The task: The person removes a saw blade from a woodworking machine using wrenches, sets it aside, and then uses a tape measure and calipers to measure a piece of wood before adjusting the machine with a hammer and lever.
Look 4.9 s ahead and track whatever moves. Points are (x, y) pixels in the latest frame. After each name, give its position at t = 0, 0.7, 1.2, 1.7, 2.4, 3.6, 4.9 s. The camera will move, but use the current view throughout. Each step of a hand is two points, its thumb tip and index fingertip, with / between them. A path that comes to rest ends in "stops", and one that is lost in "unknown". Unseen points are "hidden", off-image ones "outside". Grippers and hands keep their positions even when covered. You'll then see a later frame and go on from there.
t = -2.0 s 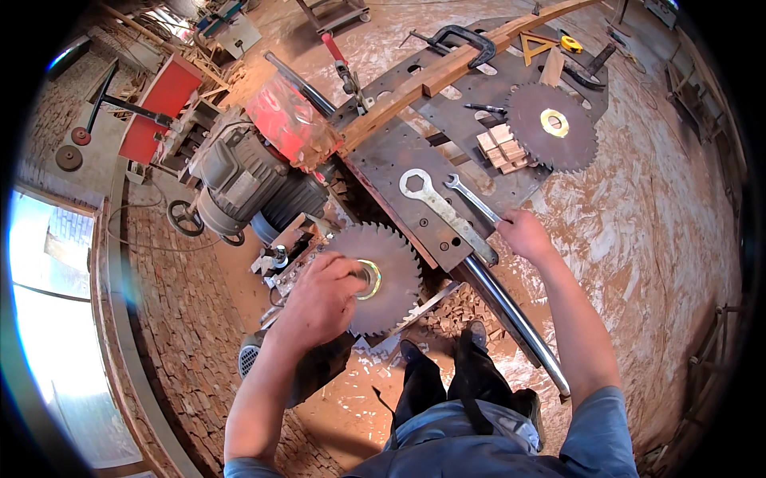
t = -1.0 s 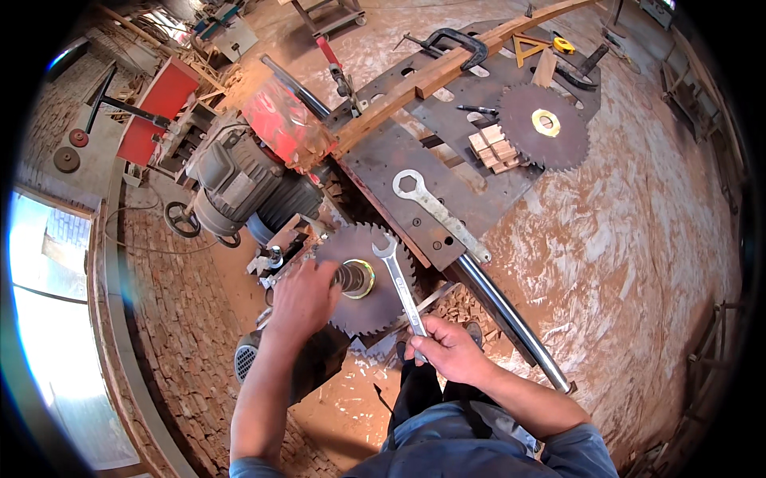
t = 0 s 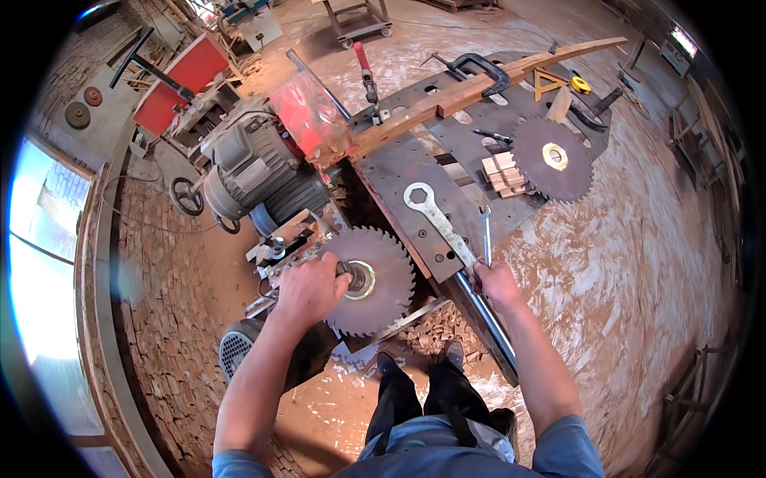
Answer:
open-end wrench: (487, 237) (427, 321) (353, 321) (331, 319) (339, 312) (394, 338) (223, 241)
large flat ring wrench: (445, 229) (322, 315) (321, 319) (333, 319) (339, 309) (230, 305) hidden
left hand: (345, 279)/(327, 272) (354, 352)/(361, 352) (368, 353)/(367, 352) (381, 359)/(385, 345) (368, 363)/(374, 357) (301, 338)/(318, 347) (239, 261)/(247, 265)
right hand: (476, 267)/(472, 277) (417, 353)/(415, 350) (359, 329)/(345, 340) (323, 326)/(309, 336) (332, 320)/(318, 337) (352, 363)/(352, 363) (227, 260)/(237, 257)

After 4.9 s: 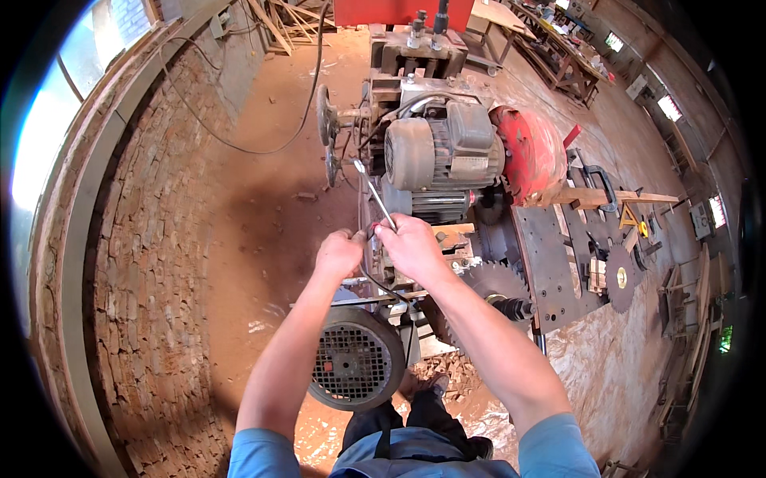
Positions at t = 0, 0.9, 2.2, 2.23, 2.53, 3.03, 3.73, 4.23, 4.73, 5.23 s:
open-end wrench: (379, 203) (384, 210) (535, 389) (535, 389) (528, 394) (530, 397) (598, 460) (621, 422) (636, 348) (629, 286)
left hand: (362, 230)/(366, 238) (365, 241)/(369, 244) (362, 255)/(364, 254) (361, 255)/(364, 254) (362, 255)/(364, 253) (325, 290)/(325, 272) (586, 475)/(585, 467) (601, 355)/(598, 355) (587, 306)/(587, 306) (606, 323)/(594, 312)
right hand: (379, 230)/(383, 231) (384, 231)/(388, 238) (518, 399)/(512, 404) (519, 399)/(512, 404) (511, 403)/(503, 406) (530, 411)/(519, 424) (596, 465)/(596, 462) (621, 427)/(618, 427) (641, 354)/(637, 358) (639, 294)/(637, 294)

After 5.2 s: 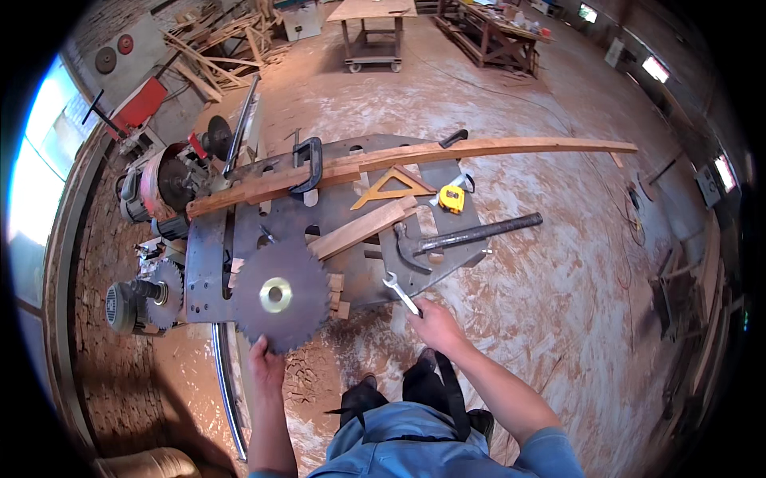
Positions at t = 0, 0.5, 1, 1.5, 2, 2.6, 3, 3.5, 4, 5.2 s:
open-end wrench: (405, 298) (354, 236) (350, 230) (379, 192) (382, 214) (382, 214) (382, 214) (382, 214) (382, 214) hidden
circular saw blade with brass centre: (279, 294) (302, 355) (369, 318) (394, 322) (396, 327) (408, 283) (396, 268) (402, 264) hidden hidden
claw hammer: (461, 237) (461, 237) (461, 237) (461, 237) (445, 243) (474, 221) (457, 242) (466, 239) (478, 223) (478, 223)
flat wooden offcuts: (363, 228) (350, 238) (353, 222) (385, 184) (392, 182) (392, 182) (392, 182) (392, 182) (392, 182) hidden
yellow triangle square: (391, 188) (391, 188) (392, 183) (365, 210) (397, 203) (397, 203) (397, 203) (397, 203) hidden hidden
left hand: (263, 337)/(259, 320) (297, 412)/(285, 390) (367, 386)/(352, 368) (407, 385)/(388, 376) (414, 382)/(395, 376) (414, 335)/(403, 327) (400, 319)/(390, 316) (388, 355)/(387, 356) (507, 306)/(497, 307) (687, 126)/(687, 124)
right hand: (409, 314)/(416, 311) (370, 231)/(370, 230) (366, 220)/(364, 216) (392, 197)/(393, 185) (451, 252)/(442, 237) (489, 234)/(482, 217) (468, 251)/(462, 236) (419, 260)/(420, 248) (554, 287)/(553, 290) (654, 271)/(654, 275)

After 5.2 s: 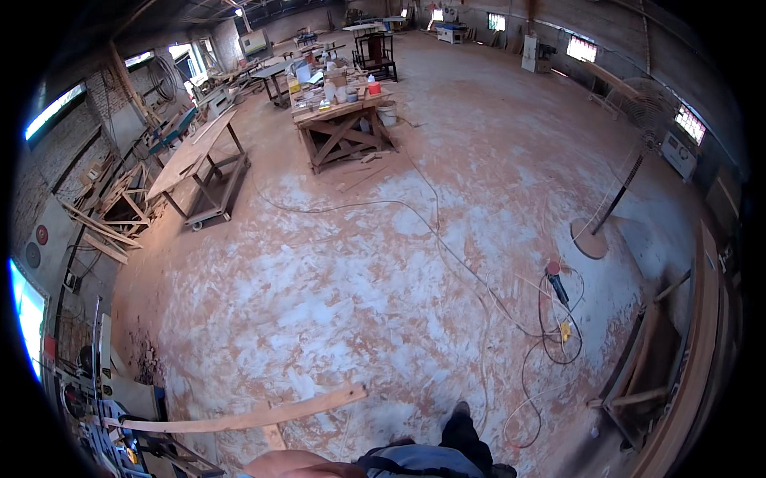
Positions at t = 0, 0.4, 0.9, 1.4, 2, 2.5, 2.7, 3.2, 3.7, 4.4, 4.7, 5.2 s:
left hand: outside (346, 210)/(346, 208) (372, 114)/(370, 110) (402, 42)/(398, 42) (352, 88)/(350, 88) (357, 108)/(354, 110) (374, 138)/(371, 143) (337, 159)/(331, 167) (280, 229)/(278, 244) (207, 328)/(214, 336) (122, 367)/(123, 374) (108, 439)/(107, 447)
right hand: outside (527, 283)/(527, 291) (509, 261)/(509, 268) (469, 164)/(468, 168) (465, 148)/(466, 153) (430, 121)/(433, 124) (405, 116)/(408, 120) (360, 124)/(362, 126) (281, 181)/(286, 182) (178, 264)/(182, 263) (153, 304)/(157, 304) (105, 386)/(109, 386)

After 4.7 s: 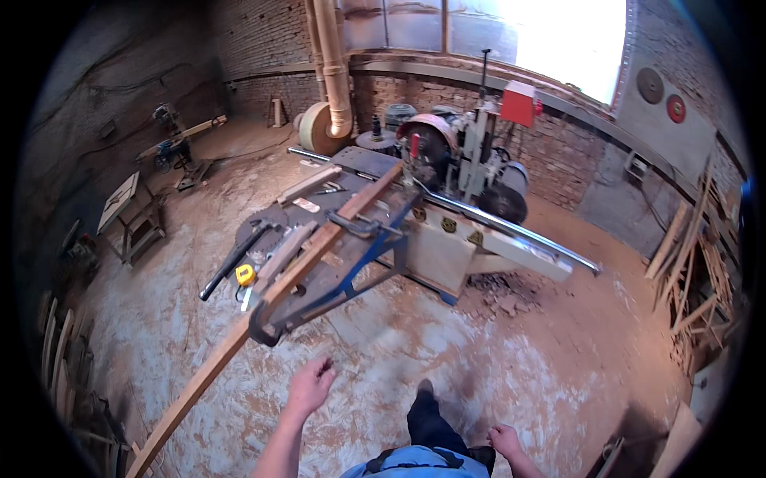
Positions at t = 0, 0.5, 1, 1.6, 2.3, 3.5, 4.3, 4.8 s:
short wooden batten: hidden (311, 177) (313, 181) (322, 167) (381, 155) stops
sliding metal table with clamped wooden fence: (314, 233) (314, 233) (341, 200) (347, 190) (345, 174) (358, 154) stops
left hand: (334, 373)/(330, 361) (305, 216)/(296, 205) (311, 206)/(306, 194) (306, 190)/(303, 184) (375, 174)/(371, 176) (369, 187)/(365, 188) (373, 189)/(369, 184) (376, 190)/(366, 176)
right hand: (489, 430)/(487, 434) (415, 243)/(420, 247) (406, 225)/(411, 240) (383, 232)/(386, 238) (375, 226)/(380, 233) (533, 176)/(530, 180) (562, 125)/(560, 127) (555, 172)/(551, 179)

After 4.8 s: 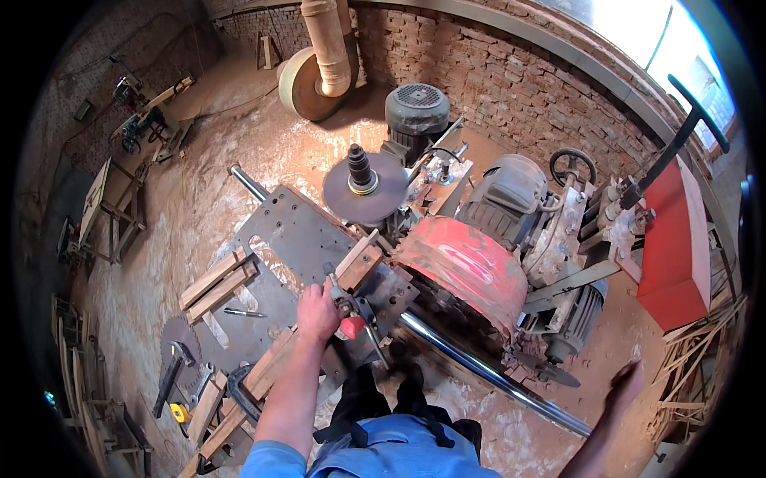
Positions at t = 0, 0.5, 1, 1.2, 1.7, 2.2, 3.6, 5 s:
short wooden batten: (349, 259) (332, 244) (313, 230) (306, 219) (286, 202) (259, 191) (355, 254) (310, 226)
sliding metal table with clamped wooden fence: (281, 305) (273, 285) (248, 265) (241, 253) (226, 231) (225, 243) (281, 302) (252, 261)
left hand: (343, 311)/(327, 279) (317, 283)/(313, 261) (295, 268)/(293, 246) (290, 260)/(286, 243) (272, 239)/(266, 222) (248, 222)/(244, 212) (333, 289)/(332, 282) (296, 272)/(294, 244)
right hand: (641, 361)/(628, 372) (440, 393)/(435, 401) (333, 349)/(339, 350) (306, 327)/(319, 332) (282, 288)/(288, 292) (285, 288)/(291, 294) (355, 360)/(358, 360) (304, 318)/(318, 320)

